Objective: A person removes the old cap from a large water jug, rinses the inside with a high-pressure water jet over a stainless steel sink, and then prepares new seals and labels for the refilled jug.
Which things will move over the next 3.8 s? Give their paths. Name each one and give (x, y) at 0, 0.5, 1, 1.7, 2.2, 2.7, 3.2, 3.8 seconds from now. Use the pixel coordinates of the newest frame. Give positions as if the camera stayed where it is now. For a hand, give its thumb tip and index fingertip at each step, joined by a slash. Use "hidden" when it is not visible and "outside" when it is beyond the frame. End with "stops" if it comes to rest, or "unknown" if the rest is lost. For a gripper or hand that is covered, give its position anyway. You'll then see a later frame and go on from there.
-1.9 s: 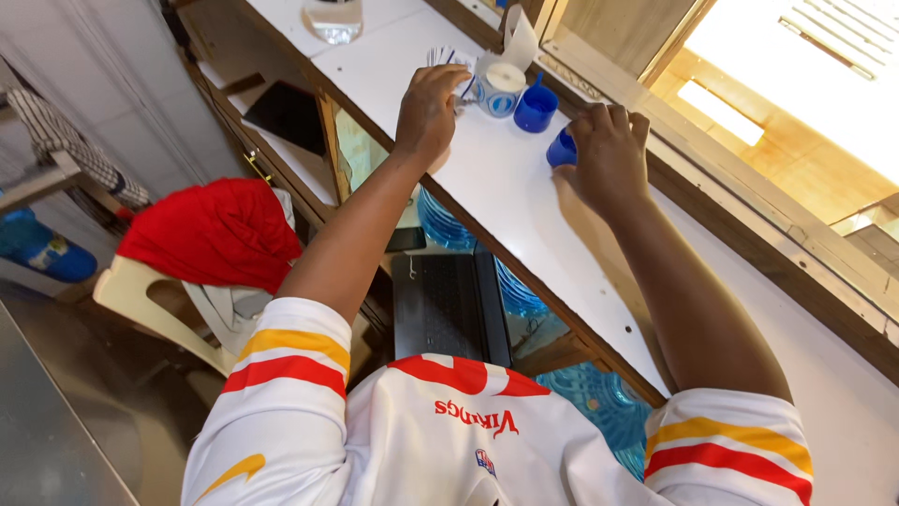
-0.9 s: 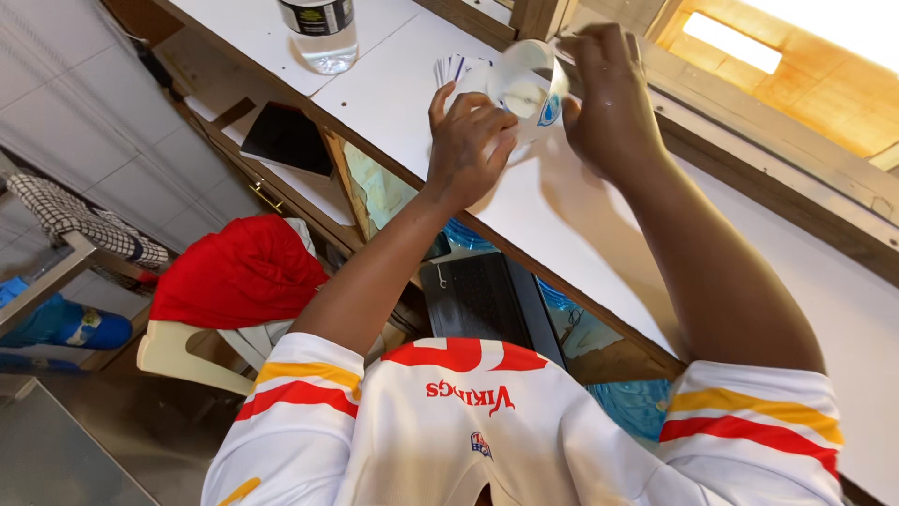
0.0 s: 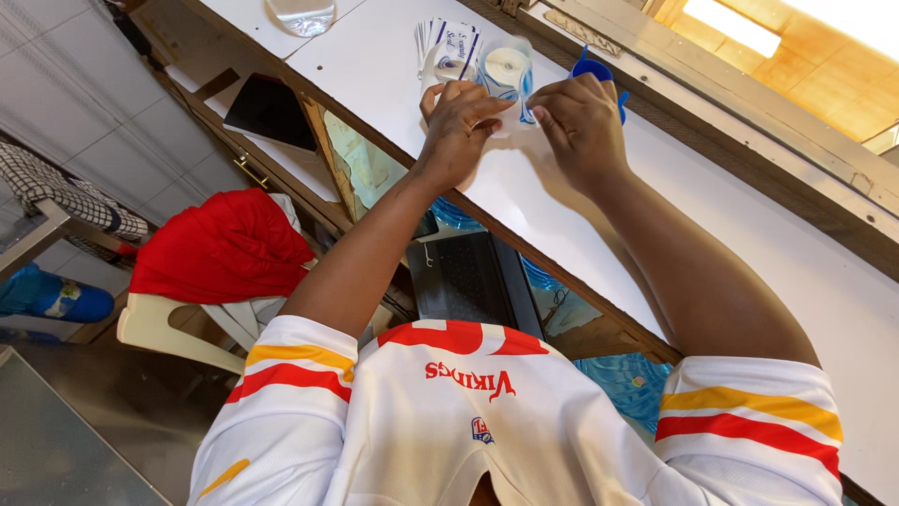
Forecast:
left hand: (511, 117)/(529, 100) (520, 124)/(519, 113) (515, 112)/(511, 115) (523, 127)/(523, 120) (525, 130)/(521, 129) (523, 128)/(519, 126) (519, 119)/(516, 120) (544, 101)/(537, 104)
right hand: (530, 114)/(527, 116) (530, 120)/(524, 120) (507, 131)/(513, 120) (515, 126)/(515, 125) (518, 124)/(520, 130) (513, 125)/(515, 127) (512, 125)/(513, 121) (526, 106)/(537, 96)

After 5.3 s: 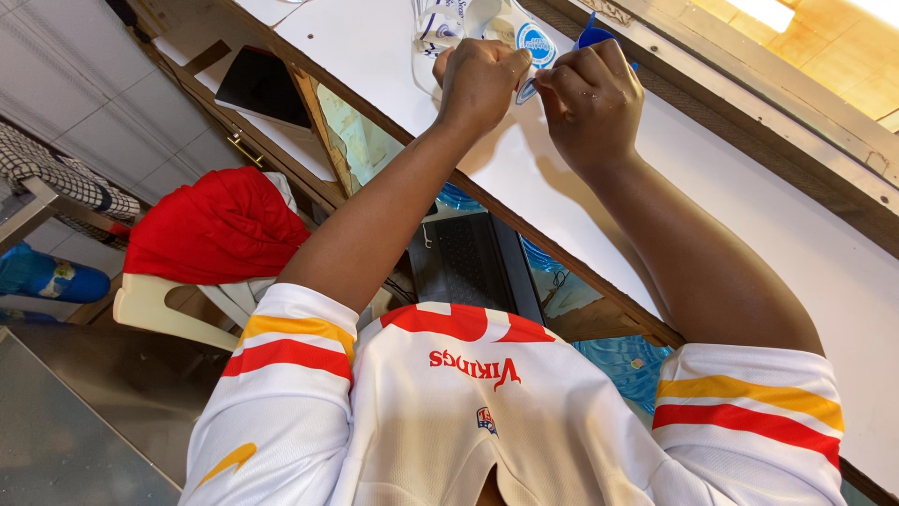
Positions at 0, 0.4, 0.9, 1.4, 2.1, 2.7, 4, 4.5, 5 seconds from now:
blue plastic jug cap: (634, 69) (634, 69) (634, 69) (628, 91) (618, 93) (621, 102) (609, 105) (629, 118) (634, 130)
single round blue sticker: (527, 90) (520, 92) (517, 220) (663, 78) (627, 123) (623, 119) (619, 119) hidden hidden
left hand: (532, 44)/(527, 100) (528, 27)/(516, 78) (536, 57)/outside (619, 119)/(634, 90) (583, 94)/(589, 100) (595, 96)/(603, 101) (587, 97)/(597, 105) (619, 121)/(616, 125) (603, 94)/(625, 94)
right hand: (538, 76)/(545, 84) (538, 88)/(543, 100) (528, 216)/(532, 221) (671, 93)/(690, 88) (642, 129)/(652, 124) (638, 126)/(650, 124) (631, 130)/(645, 127) (615, 149)/(678, 34) (596, 139)/(617, 105)

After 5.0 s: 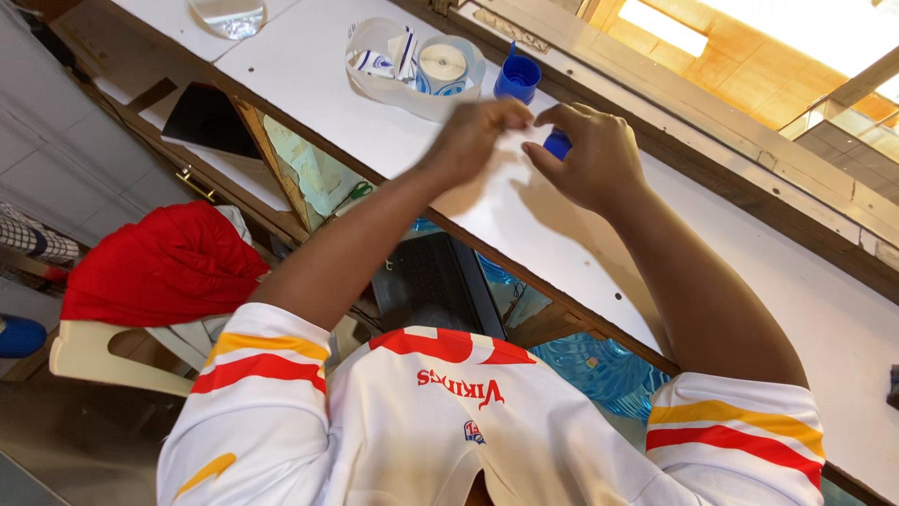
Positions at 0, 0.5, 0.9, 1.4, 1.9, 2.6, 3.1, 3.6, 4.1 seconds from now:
roll of round blue stickers: (441, 69) (452, 73) (462, 96) (362, 105) (194, 265) (235, 280) (260, 292) (274, 295) (249, 304)
blue plastic jug cap: (558, 145) (558, 124) (544, 133) (564, 135) stops
left hand: (524, 114)/(543, 113) (492, 84)/(436, 64) (483, 116)/(458, 44) (365, 146)/(354, 62) (247, 306)/(196, 236) (249, 307)/(220, 248) (286, 323)/(264, 266) (302, 345)/(275, 267) (286, 345)/(249, 284)
right hand: (524, 154)/(540, 124) (538, 130)/(557, 105) (524, 155)/(573, 125) (443, 164)/(451, 91) (254, 273)/(234, 224) (259, 263)/(262, 279) (268, 273)/(273, 265) (273, 278)/(279, 276) (265, 304)/(256, 283)

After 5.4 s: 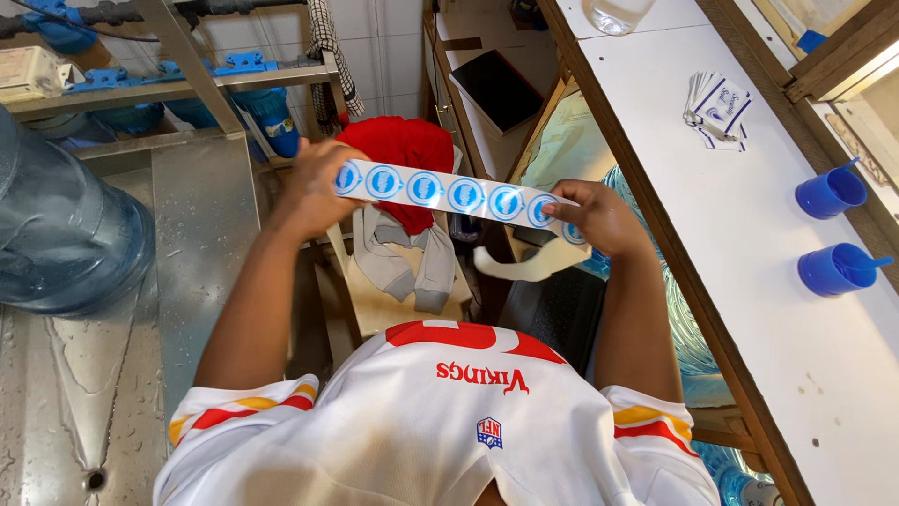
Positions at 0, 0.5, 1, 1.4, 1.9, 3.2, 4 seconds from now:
roll of round blue stickers: (346, 179) (278, 172) (390, 174) (289, 160) (277, 159) (314, 169) (402, 160)
left hand: (370, 214)/(373, 166) (318, 206)/(295, 150) (397, 191)/(409, 150) (323, 197)/(313, 141) (302, 201)/(271, 145) (334, 213)/(311, 147) (415, 165)/(392, 129)
right hand: (550, 217)/(545, 223) (509, 233)/(512, 200) (407, 196)/(412, 183) (480, 157)/(487, 147) (494, 189)/(500, 157) (508, 224)/(508, 226) (411, 189)/(431, 132)

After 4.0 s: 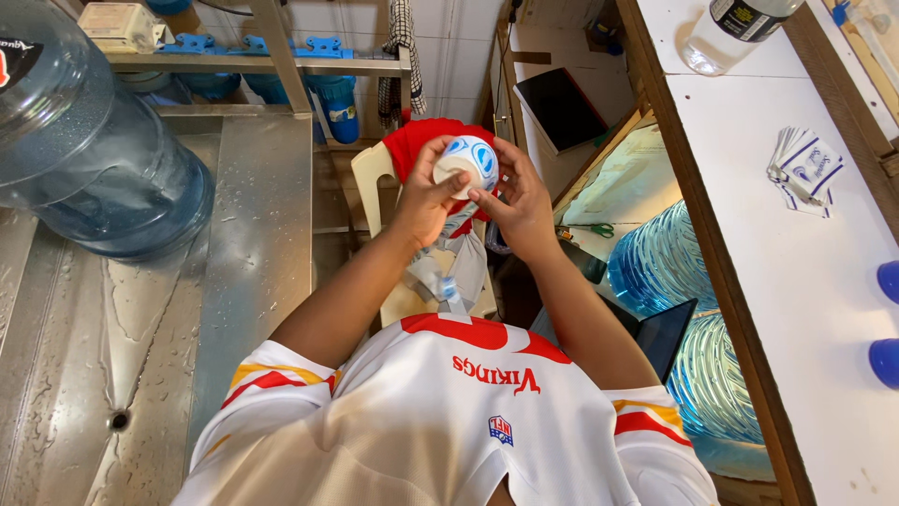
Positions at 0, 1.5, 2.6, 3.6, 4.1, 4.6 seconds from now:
roll of round blue stickers: (465, 167) (546, 223) (538, 233) (534, 237) (527, 206) (515, 215)
left hand: (478, 174)/(461, 135) (543, 261)/(549, 205) (529, 273)/(546, 205) (525, 279)/(539, 217) (537, 240)/(531, 189) (516, 250)/(522, 201)
right hand: (469, 197)/(498, 144) (546, 251)/(573, 198) (537, 250)/(556, 200) (533, 261)/(567, 194) (533, 234)/(557, 187) (535, 242)/(546, 194)

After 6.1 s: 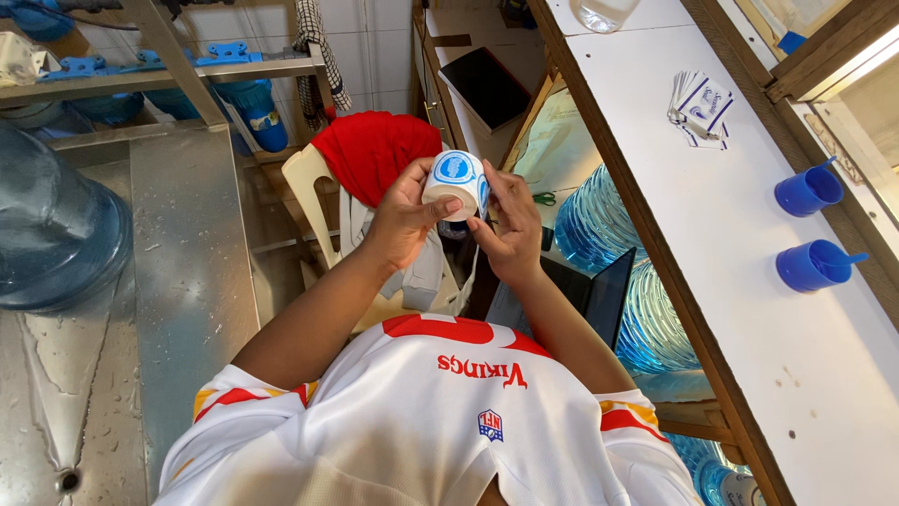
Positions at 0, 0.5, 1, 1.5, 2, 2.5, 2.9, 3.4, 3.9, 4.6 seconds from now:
roll of round blue stickers: (455, 187) (462, 208) (465, 214) (457, 205) (457, 195) (460, 200) (453, 198) (443, 190) (462, 214) (466, 206)
left hand: (469, 207)/(457, 169) (468, 248)/(464, 195) (463, 251)/(465, 190) (467, 244)/(461, 173) (470, 237)/(463, 172) (471, 241)/(461, 181) (463, 236)/(462, 178) (442, 194)/(446, 159) (464, 259)/(468, 188) (476, 250)/(468, 183)
right hand: (471, 221)/(491, 168) (463, 233)/(477, 173) (466, 234)/(477, 174) (458, 230)/(471, 177) (462, 224)/(480, 180) (468, 230)/(486, 186) (461, 233)/(478, 170) (464, 220)/(475, 200) (459, 240)/(477, 181) (473, 230)/(484, 181)

